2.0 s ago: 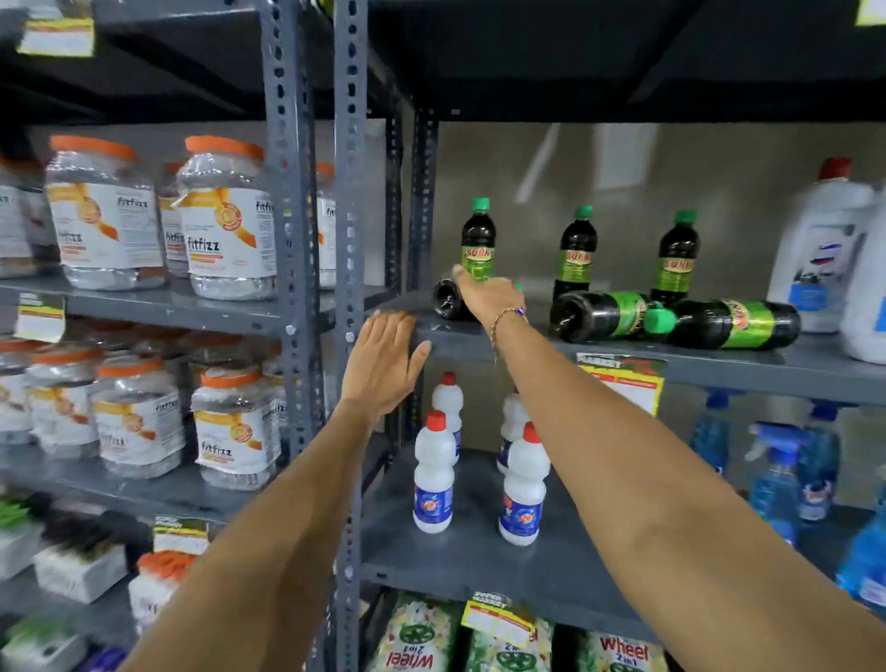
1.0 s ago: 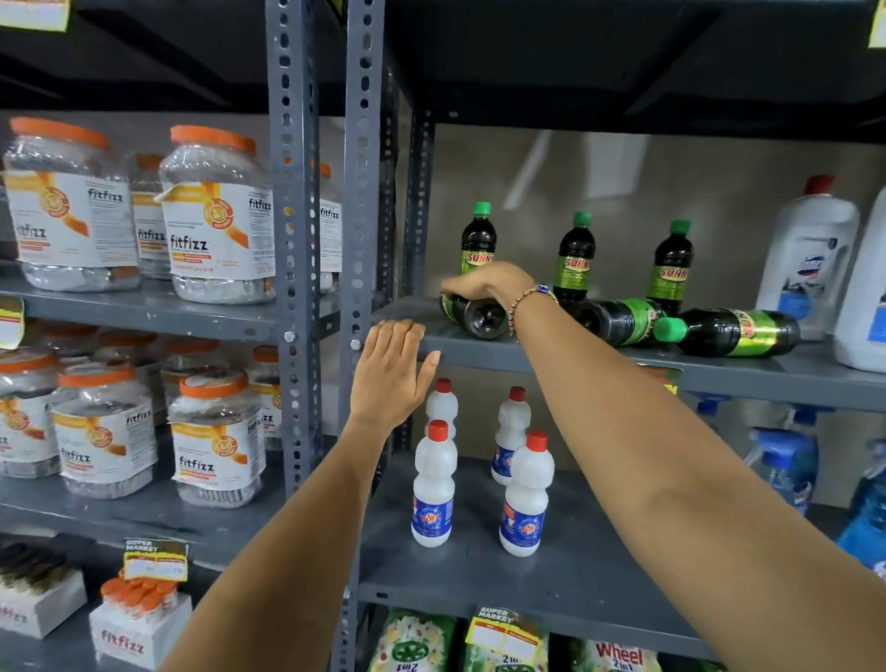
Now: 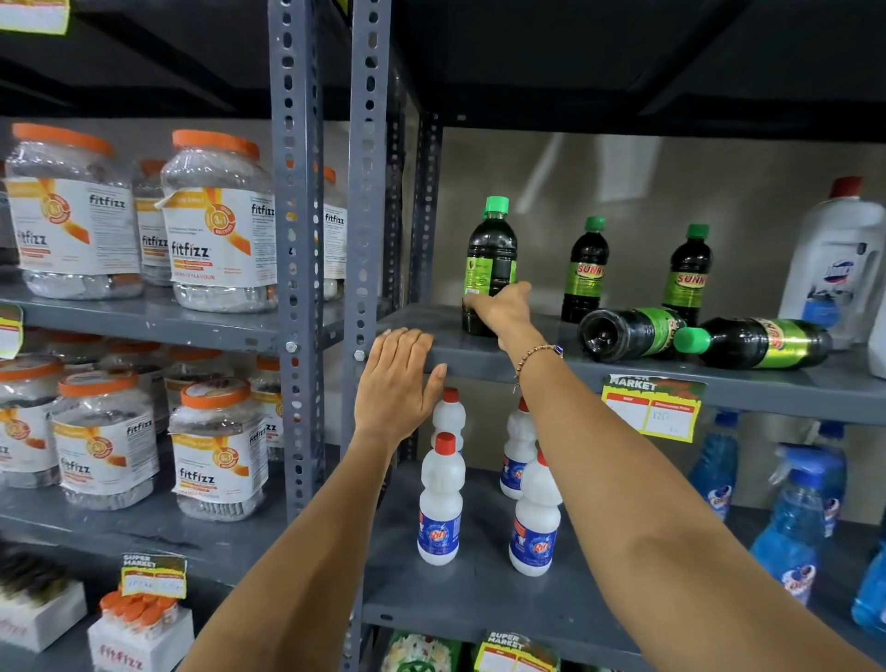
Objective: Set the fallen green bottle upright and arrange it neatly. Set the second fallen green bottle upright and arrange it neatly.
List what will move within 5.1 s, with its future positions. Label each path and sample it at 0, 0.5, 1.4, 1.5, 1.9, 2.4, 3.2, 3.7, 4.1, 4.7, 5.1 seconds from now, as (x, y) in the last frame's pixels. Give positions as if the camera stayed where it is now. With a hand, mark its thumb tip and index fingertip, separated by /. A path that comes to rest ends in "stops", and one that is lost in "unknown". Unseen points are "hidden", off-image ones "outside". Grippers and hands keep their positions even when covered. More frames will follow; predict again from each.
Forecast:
left hand: (438, 357)/(420, 342) (439, 357)/(420, 343) (439, 356)/(421, 342) (439, 357)/(421, 343) (439, 358)/(421, 341) (440, 360)/(422, 344) (477, 323)/(462, 321) (472, 331)/(457, 326) (466, 336)/(446, 328) (569, 363)/(549, 341) (563, 375)/(532, 357)
right hand: (464, 302)/(507, 291) (466, 305)/(513, 292) (460, 310)/(509, 296) (454, 309)/(506, 297) (451, 317)/(504, 300) (454, 320)/(503, 302) (488, 319)/(494, 318) (487, 327)/(495, 324) (485, 331)/(488, 325) (656, 266)/(663, 299) (610, 297)/(650, 312)

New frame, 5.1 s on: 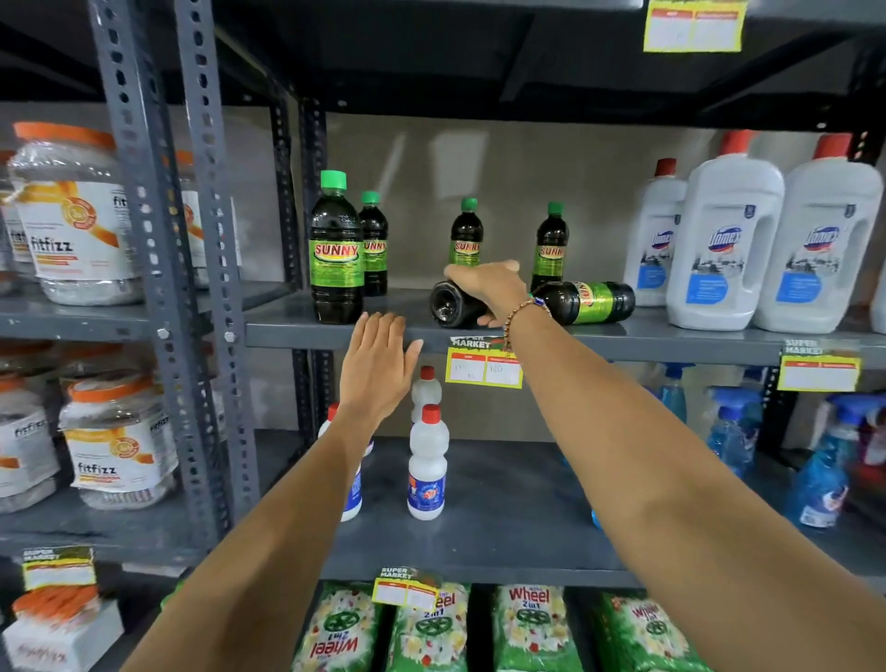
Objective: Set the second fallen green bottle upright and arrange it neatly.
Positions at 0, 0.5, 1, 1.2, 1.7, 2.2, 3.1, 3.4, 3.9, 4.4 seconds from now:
dark Sunny bottle with green cap: (468, 302) (463, 283) (465, 250) (477, 251) (473, 255) stops
left hand: (413, 341)/(394, 327) (413, 338)/(395, 326) (413, 340)/(395, 325) (413, 340)/(397, 325) (413, 339)/(396, 326) (412, 340)/(396, 326) (413, 341)/(396, 326) (414, 338)/(397, 326) (420, 316)/(408, 311) (459, 297)/(452, 301)
right hand: (441, 271)/(487, 281) (446, 300)/(469, 302) (442, 264)/(488, 263) (444, 272)/(496, 260) (449, 293)/(487, 275) (449, 292)/(494, 269) (447, 300)/(485, 278) (446, 301)/(485, 281) (459, 299)/(488, 281) (478, 299)/(486, 296)

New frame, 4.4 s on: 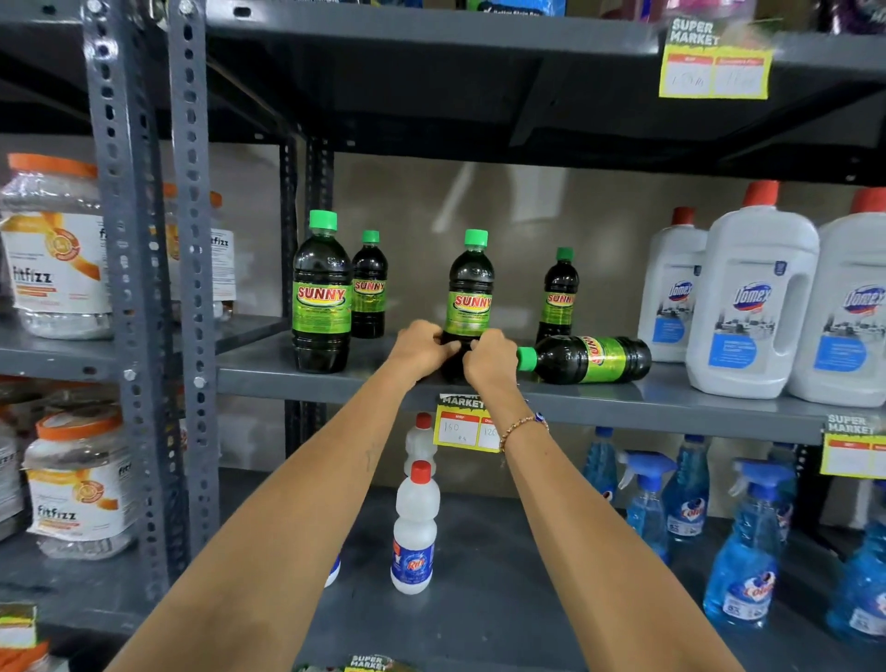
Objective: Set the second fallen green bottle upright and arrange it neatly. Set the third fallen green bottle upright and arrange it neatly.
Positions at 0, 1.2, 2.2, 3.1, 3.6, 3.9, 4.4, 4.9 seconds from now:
dark Sunny bottle with green cap: (588, 359) (588, 359) (574, 355) (579, 312) stops
left hand: (456, 346)/(449, 350) (441, 337)/(442, 350) (555, 406)/(531, 388) stops
right hand: (476, 350)/(485, 346) (511, 349)/(508, 353) (586, 360)/(592, 321) (578, 326)/(591, 309) (574, 324)/(591, 319) (567, 354)/(594, 325) (566, 353)/(610, 326) (567, 362)/(602, 334)

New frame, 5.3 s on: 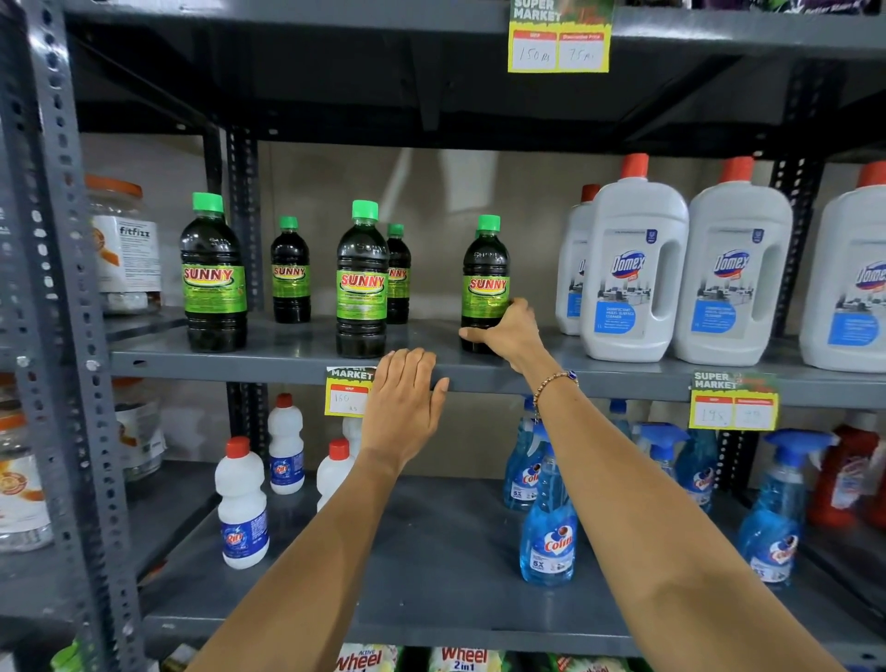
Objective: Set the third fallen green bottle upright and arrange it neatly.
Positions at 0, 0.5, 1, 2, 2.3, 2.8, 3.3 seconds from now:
left hand: (439, 378)/(424, 361) (463, 309)/(441, 290) (481, 330)/(472, 320) (344, 282)/(326, 277) (352, 328)/(337, 323) (350, 333)/(342, 320) (346, 342)/(349, 328)
right hand: (459, 334)/(506, 307) (499, 327)/(518, 318) (492, 340)/(497, 330) (438, 311)/(436, 306) (374, 330)/(379, 326) (372, 335)/(382, 326) (371, 337)/(381, 326)

